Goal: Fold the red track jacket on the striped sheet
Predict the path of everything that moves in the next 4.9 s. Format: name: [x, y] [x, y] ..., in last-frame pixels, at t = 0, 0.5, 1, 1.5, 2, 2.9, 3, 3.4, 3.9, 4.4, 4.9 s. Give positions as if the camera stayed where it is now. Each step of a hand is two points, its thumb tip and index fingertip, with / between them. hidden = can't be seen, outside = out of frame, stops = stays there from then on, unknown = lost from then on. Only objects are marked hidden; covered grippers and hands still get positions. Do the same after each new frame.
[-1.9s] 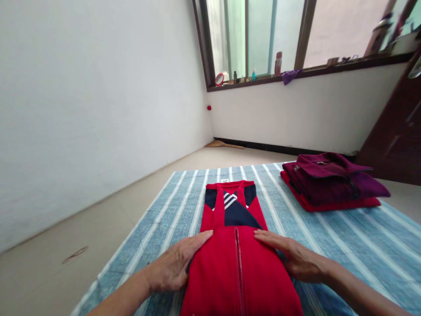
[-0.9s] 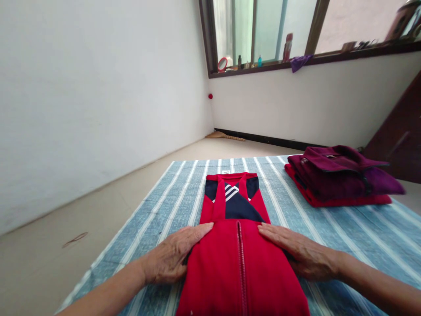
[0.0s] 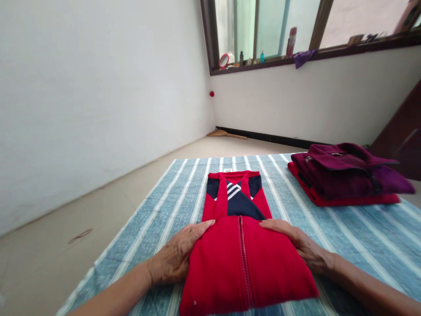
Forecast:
red track jacket: [242, 241] [244, 230] [248, 247] [245, 223] [249, 225] [244, 224] [243, 224] [244, 222] outside outside outside
left hand: [207, 260]/[217, 224] [209, 241]/[219, 230] [208, 300]/[227, 266] [216, 221]/[218, 231] [254, 209]/[250, 194] [223, 194]/[219, 199] [224, 196]/[219, 199] [222, 195]/[218, 193] unknown

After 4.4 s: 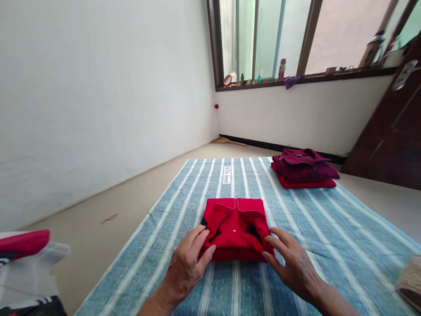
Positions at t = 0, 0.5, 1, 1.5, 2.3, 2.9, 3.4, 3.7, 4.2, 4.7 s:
left hand: [211, 248]/[214, 234] [242, 254]/[243, 245] [242, 226]/[244, 230] [241, 231]/[245, 215] stops
right hand: [268, 253]/[264, 241] [258, 230]/[252, 224] [252, 219]/[246, 220] [248, 216]/[244, 218] [249, 220]/[246, 217] [253, 225]/[251, 226] [253, 229]/[250, 230] stops

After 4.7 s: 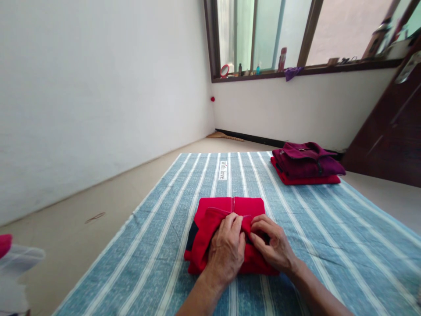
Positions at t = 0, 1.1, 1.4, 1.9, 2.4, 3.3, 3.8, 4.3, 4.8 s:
left hand: [240, 232]/[246, 217] [241, 233]/[246, 217] [241, 234]/[244, 217] [237, 236]/[244, 219] [243, 239]/[247, 221] [244, 239]/[248, 224] [243, 238]/[248, 225] [242, 238]/[245, 220] [249, 239]/[249, 227]
right hand: [253, 233]/[251, 236] [257, 239]/[250, 242] [255, 236]/[251, 243] [238, 215]/[234, 216] [225, 212]/[223, 211] [229, 218]/[224, 218] [227, 213]/[222, 215] [231, 225]/[224, 227] [239, 235]/[232, 227]

